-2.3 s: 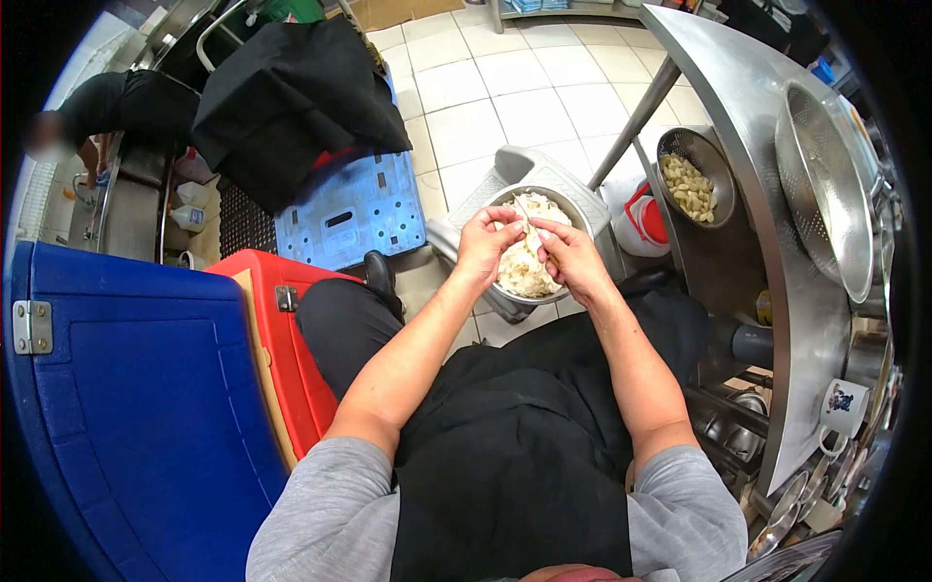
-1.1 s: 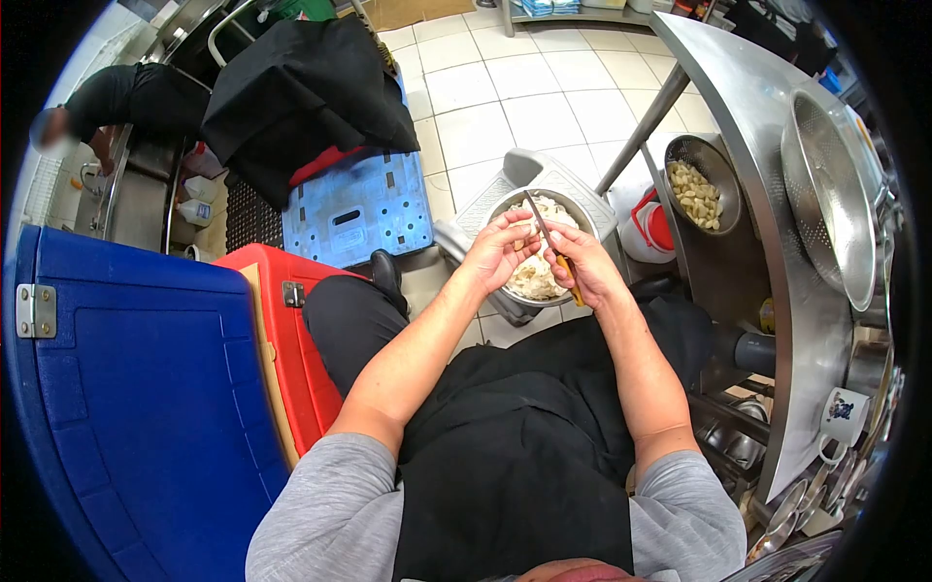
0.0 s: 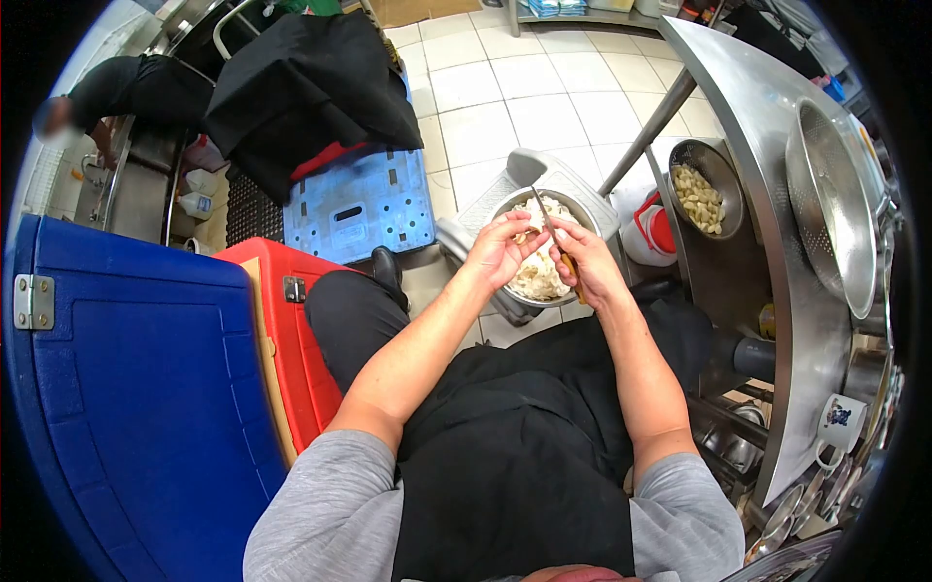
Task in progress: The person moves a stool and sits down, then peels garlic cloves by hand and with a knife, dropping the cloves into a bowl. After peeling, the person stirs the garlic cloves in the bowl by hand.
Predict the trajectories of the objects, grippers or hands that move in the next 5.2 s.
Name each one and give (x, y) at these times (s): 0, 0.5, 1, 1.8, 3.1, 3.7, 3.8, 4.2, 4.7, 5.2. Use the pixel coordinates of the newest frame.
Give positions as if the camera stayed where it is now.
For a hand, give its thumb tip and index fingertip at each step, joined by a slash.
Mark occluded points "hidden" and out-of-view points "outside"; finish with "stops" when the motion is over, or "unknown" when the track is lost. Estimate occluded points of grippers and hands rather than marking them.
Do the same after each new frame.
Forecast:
garlic clove: (521, 237) (517, 235) (520, 242) (545, 234) (534, 228) (535, 227) (533, 227) (522, 229) (528, 240) (524, 234)
left hand: (525, 223)/(525, 216) (519, 221)/(521, 216) (527, 224)/(532, 221) (540, 237)/(548, 229) (529, 227)/(535, 219) (531, 228)/(536, 218) (531, 228)/(535, 218) (523, 226)/(523, 219) stops
right hand: (559, 233)/(546, 223) (567, 228)/(555, 217) (573, 222)/(563, 209) (566, 227)/(551, 216) (557, 238)/(546, 228) (554, 241)/(543, 227) (554, 241)/(543, 227) (559, 236)/(550, 231) (550, 248)/(558, 250) (547, 250)/(544, 232)

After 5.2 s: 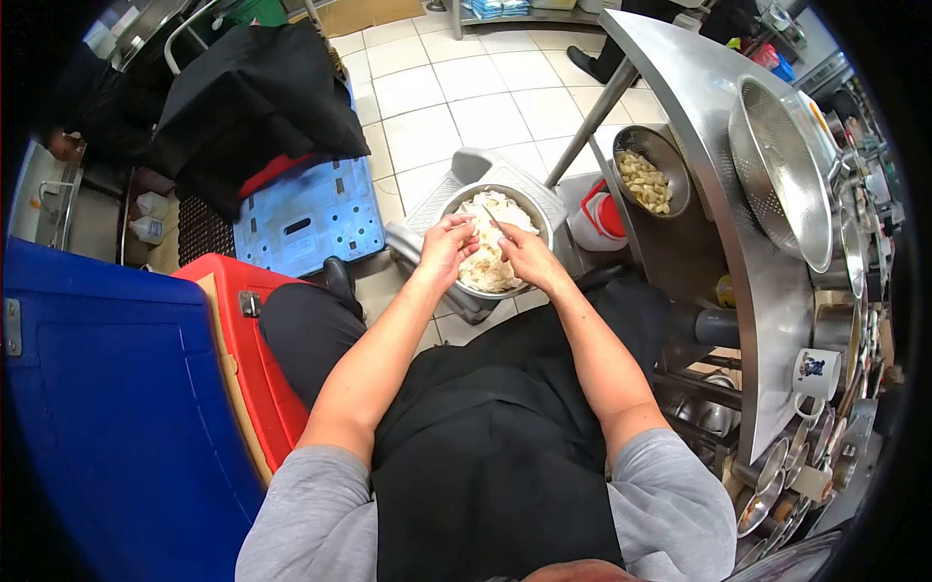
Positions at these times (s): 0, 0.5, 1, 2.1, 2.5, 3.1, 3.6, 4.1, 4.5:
small knife with yellow handle: (499, 228) (500, 244) (515, 229) (513, 224) (529, 215) (623, 199) (500, 236) (504, 239) (498, 230)
garlic clove: (473, 228) (487, 236) (485, 238) (494, 232) (514, 229) hidden hidden hidden hidden
left hand: (472, 225)/(471, 218) (486, 233)/(491, 227) (486, 235)/(487, 231) (486, 229)/(487, 231) (491, 230)/(493, 232) (492, 250)/(493, 243) (475, 244)/(484, 235) (484, 240)/(485, 229) (487, 218)/(484, 212)
right hand: (497, 242)/(493, 225) (498, 243)/(504, 245) (504, 241)/(502, 239) (491, 242)/(494, 228) (510, 236)/(514, 225) (639, 187)/(650, 186) (499, 254)/(494, 241) (510, 251)/(507, 242) (507, 241)/(499, 224)

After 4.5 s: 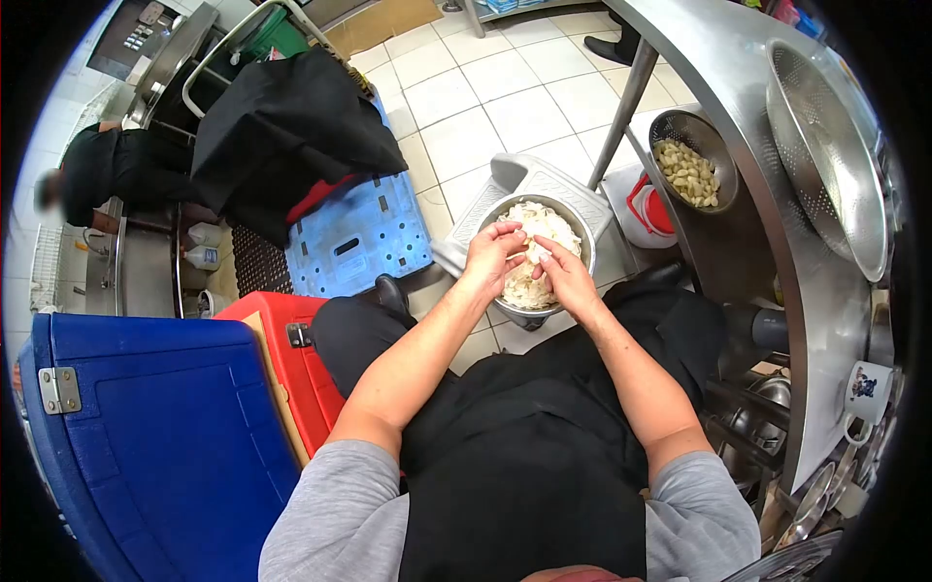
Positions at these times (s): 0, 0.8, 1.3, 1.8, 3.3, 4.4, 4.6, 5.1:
small knife with yellow handle: (533, 246) (526, 260) (535, 254) (531, 255) (537, 263) (559, 246) (540, 257) (537, 262)
garlic clove: (524, 240) (516, 253) (526, 252) (525, 258) (530, 260) (520, 258) stops
left hand: (520, 235)/(517, 228) (518, 254)/(505, 242) (525, 249)/(521, 242) (523, 253)/(522, 248) (526, 259)/(524, 250) (518, 258)/(520, 255) (517, 257)/(523, 253) (523, 256)/(517, 246)
right hand: (543, 258)/(535, 239) (537, 271)/(529, 251) (544, 266)/(536, 249) (538, 266)/(532, 255) (540, 267)/(533, 260) (556, 252)/(551, 245) (546, 263)/(540, 255) (542, 268)/(532, 252)

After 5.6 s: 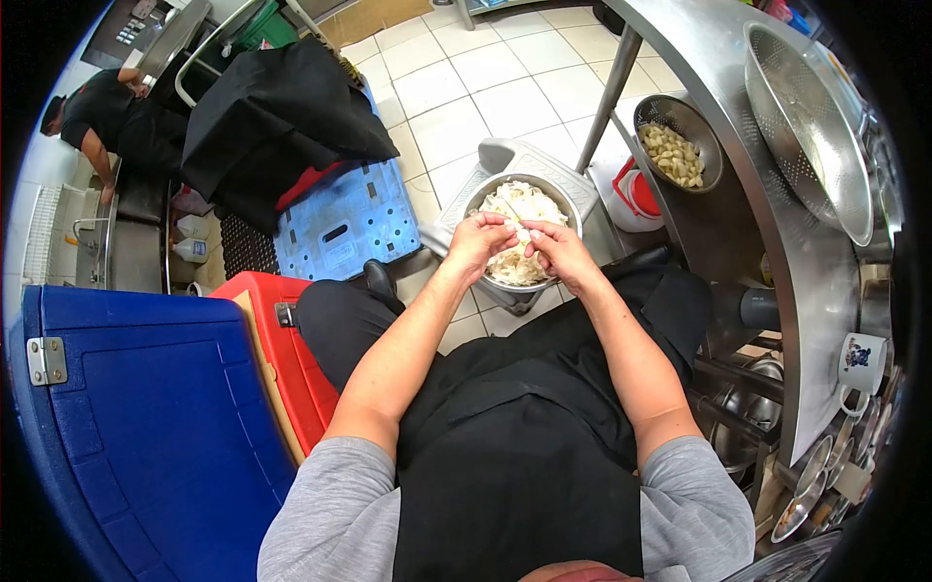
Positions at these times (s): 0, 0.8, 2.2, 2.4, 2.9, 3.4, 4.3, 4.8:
garlic clove: (517, 230) (512, 222) (515, 226) (508, 217) (513, 222) (509, 219) stops

